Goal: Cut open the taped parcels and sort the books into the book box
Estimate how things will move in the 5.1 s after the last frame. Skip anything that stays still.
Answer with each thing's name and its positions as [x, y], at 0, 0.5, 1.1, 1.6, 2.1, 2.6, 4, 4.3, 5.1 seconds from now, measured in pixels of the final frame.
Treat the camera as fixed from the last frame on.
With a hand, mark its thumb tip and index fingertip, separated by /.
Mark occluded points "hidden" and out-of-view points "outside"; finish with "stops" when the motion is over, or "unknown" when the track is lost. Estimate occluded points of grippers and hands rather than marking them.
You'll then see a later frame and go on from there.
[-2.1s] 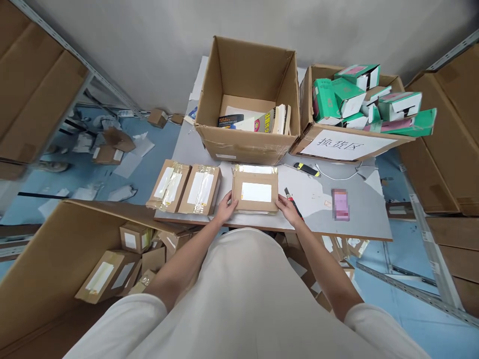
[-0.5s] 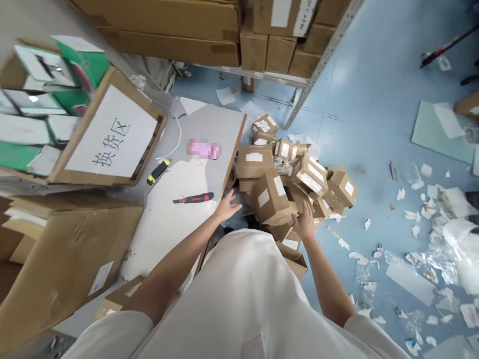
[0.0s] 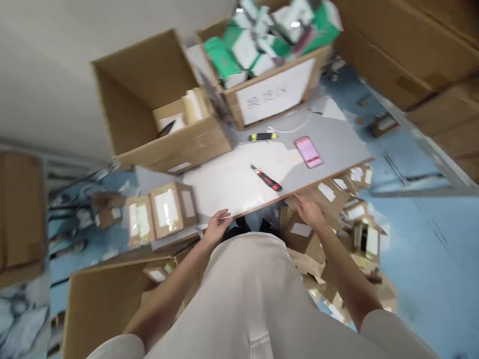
narrow taped cardboard parcel with white labels: [172, 208] [165, 209] [204, 194] [219, 189] [221, 191] [224, 190] [220, 184] [218, 185] [220, 190]
red and black utility knife: [267, 179] [267, 179] [267, 179] [267, 179] [267, 179] [267, 179] [267, 179] [253, 175] [132, 192]
left hand: [234, 218]/[229, 211] [160, 229]/[167, 228] [182, 208]/[181, 199] [203, 212]/[196, 198] [197, 200]/[201, 197] [200, 203]/[203, 198] [199, 196]/[199, 193] [201, 197]/[197, 193] [197, 197]/[198, 193]
right hand: [296, 205]/[294, 196] [167, 192]/[169, 181] [220, 191]/[229, 188] [238, 198]/[243, 181] [235, 185]/[241, 188] [243, 182]/[244, 184] [239, 173]/[242, 175] [259, 185]/[264, 174] [235, 178]/[238, 178]

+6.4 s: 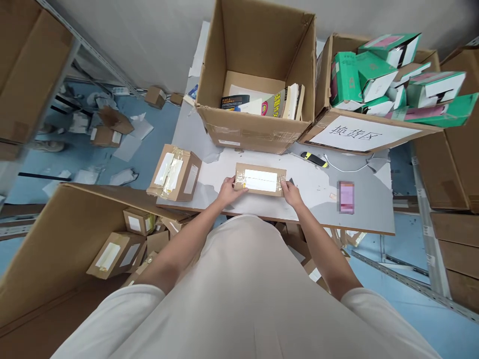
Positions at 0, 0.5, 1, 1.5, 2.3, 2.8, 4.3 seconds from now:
red and black utility knife: [293, 183] [299, 188] [256, 160] [190, 167] [244, 164] [319, 176] [311, 181]
left hand: [246, 189]/[239, 179] [251, 198]/[254, 190] [253, 200]/[255, 188] [252, 203]/[255, 187] [248, 202]/[256, 192] [249, 194]/[258, 186] [260, 194]/[261, 161]
right hand: [281, 181]/[279, 188] [291, 198]/[297, 193] [283, 182]/[279, 167] [265, 183]/[247, 174] [283, 189]/[265, 185] [326, 200]/[315, 187] [299, 207]/[296, 194]

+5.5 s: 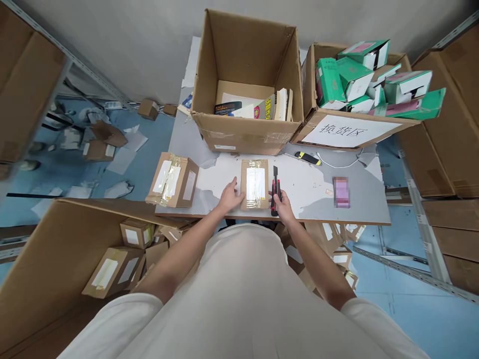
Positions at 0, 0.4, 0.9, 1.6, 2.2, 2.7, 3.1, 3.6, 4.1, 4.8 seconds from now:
narrow taped cardboard parcel with white labels: [254, 183] [254, 184] [251, 179] [254, 178] [255, 179] [251, 177] [254, 188] [254, 187] [256, 194] [255, 186]
red and black utility knife: [275, 190] [277, 209] [285, 176] [290, 186] [293, 195] [292, 191] [284, 184] [285, 199] [288, 185] [252, 186]
left hand: [244, 192]/[236, 175] [244, 166]/[246, 161] [236, 192]/[226, 174] [251, 195]/[244, 169] [252, 195]/[244, 169] [242, 198]/[226, 176] [234, 184]/[234, 192] [235, 209]/[230, 195] [232, 187]/[230, 197] [241, 200]/[244, 197]
right hand: [275, 195]/[275, 193] [279, 207]/[277, 208] [285, 179]/[284, 176] [291, 192]/[286, 181] [292, 200]/[286, 189] [284, 196]/[287, 191] [276, 187]/[281, 187] [275, 207]/[280, 203] [279, 190]/[286, 193] [261, 190]/[244, 184]

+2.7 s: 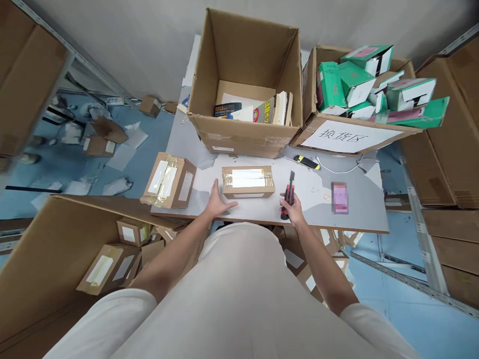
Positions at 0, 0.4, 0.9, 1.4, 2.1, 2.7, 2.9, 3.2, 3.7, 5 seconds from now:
narrow taped cardboard parcel with white labels: [248, 181] [251, 192] [250, 190] [252, 197] [252, 190] [252, 192] [251, 191] [251, 190] [253, 194] [251, 187]
red and black utility knife: [288, 195] [280, 188] [281, 204] [284, 190] [248, 190] [252, 193] [260, 193] [299, 201] [287, 207] [269, 186]
left hand: [238, 201]/[222, 178] [230, 186]/[230, 195] [230, 213]/[226, 197] [228, 191]/[226, 201] [237, 204]/[240, 200] [237, 204]/[240, 201] [237, 204]/[239, 201] [237, 203]/[239, 200] [246, 209]/[246, 178] [237, 201]/[236, 190]
right hand: [280, 201]/[283, 196] [273, 192]/[278, 192] [270, 212]/[277, 207] [275, 195]/[282, 198] [257, 194]/[240, 187] [257, 194]/[242, 191] [273, 197]/[255, 192] [316, 209]/[295, 198] [290, 217]/[288, 203] [263, 186]/[263, 182]

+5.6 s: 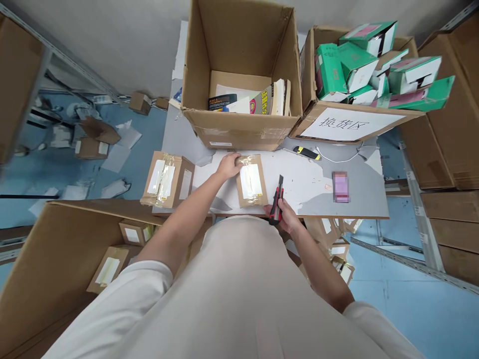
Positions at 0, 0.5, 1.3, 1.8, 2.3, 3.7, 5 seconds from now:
red and black utility knife: [277, 200] [284, 173] [287, 195] [300, 201] [290, 186] [289, 197] [289, 197]
left hand: [241, 165]/[240, 158] [233, 187]/[226, 168] [246, 194]/[240, 168] [246, 196]/[240, 169] [242, 192]/[240, 185] [228, 197]/[230, 168] [235, 197]/[227, 172]
right hand: [280, 197]/[277, 200] [283, 173]/[281, 172] [286, 198]/[282, 186] [299, 202]/[300, 190] [287, 195]/[293, 185] [263, 194]/[259, 186] [271, 194]/[273, 182]

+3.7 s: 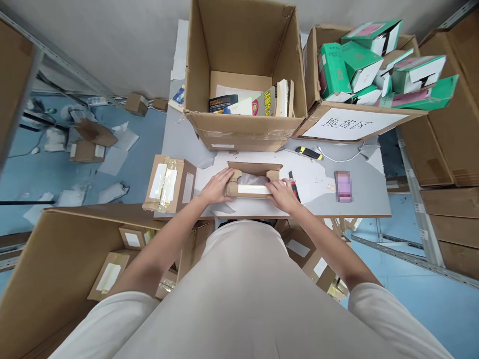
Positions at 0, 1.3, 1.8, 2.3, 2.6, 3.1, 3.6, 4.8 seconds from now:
narrow taped cardboard parcel with white labels: [253, 182] [249, 192] [241, 195] [238, 193] [239, 188] [237, 225] stops
white translucent wrapping sheet: [251, 179] [251, 179] [251, 179] [251, 180] [251, 181] [255, 176] [242, 211] [147, 207]
pink illustrated book: hidden hidden hidden hidden [252, 181] [260, 172] [248, 200] [253, 152]
left hand: [233, 200]/[234, 170] [241, 200]/[232, 175] [240, 207]/[231, 174] [241, 206]/[231, 174] [241, 204]/[229, 172] [217, 217]/[215, 164] [226, 193]/[229, 179] [197, 192]/[238, 165]
right hand: [269, 196]/[264, 188] [277, 196]/[277, 183] [262, 187]/[264, 182] unknown

